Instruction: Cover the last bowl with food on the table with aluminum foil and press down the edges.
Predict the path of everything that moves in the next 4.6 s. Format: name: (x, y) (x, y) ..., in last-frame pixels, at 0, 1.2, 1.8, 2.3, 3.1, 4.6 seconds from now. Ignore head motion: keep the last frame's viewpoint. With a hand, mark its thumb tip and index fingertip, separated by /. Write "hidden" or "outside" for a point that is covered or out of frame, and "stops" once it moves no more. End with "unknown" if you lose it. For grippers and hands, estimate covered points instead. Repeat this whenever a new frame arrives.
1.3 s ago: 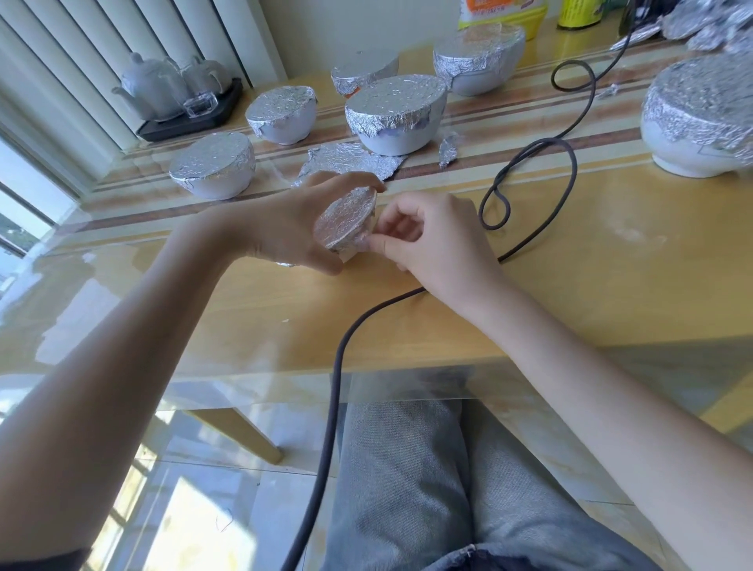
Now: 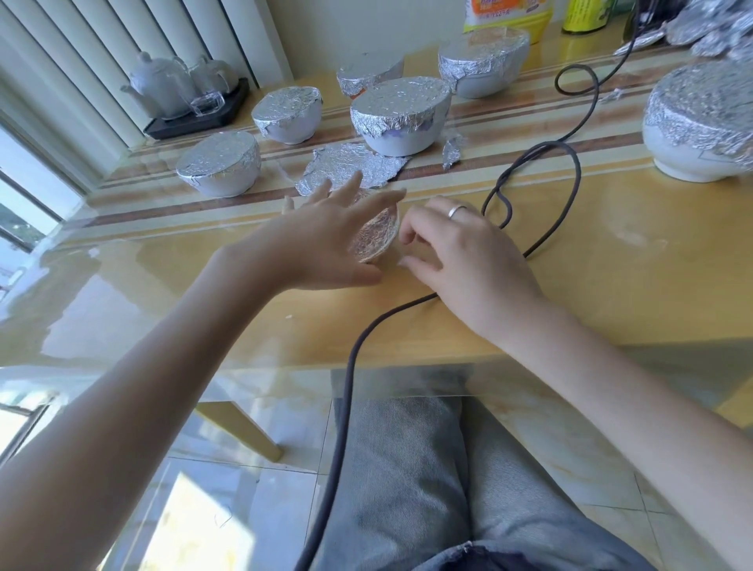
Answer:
small foil-covered bowl: (362, 231) (345, 229) stops
left hand: (380, 277)/(404, 188) (368, 263)/(349, 242) (272, 194)/(320, 195) (257, 202)/(293, 208) (264, 181)/(307, 183) (246, 211)/(302, 209)
right hand: (405, 262)/(410, 241) (372, 262)/(365, 226) (377, 178)/(354, 191) (395, 176)/(379, 191) (399, 191)/(381, 187) (391, 202)/(380, 202)

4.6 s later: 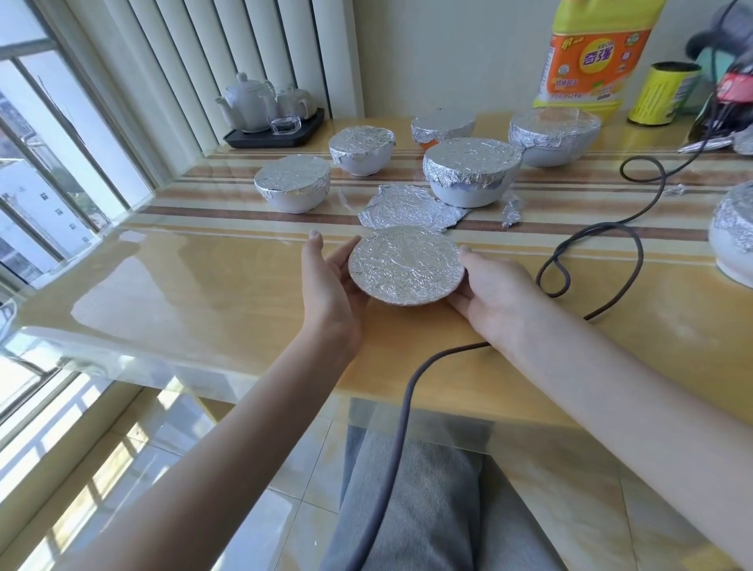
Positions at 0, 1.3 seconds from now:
small foil-covered bowl: (406, 266) (318, 215)
left hand: (320, 233)/(367, 240) (241, 205)/(289, 218)
right hand: (451, 250)/(443, 248) (357, 215)/(348, 207)

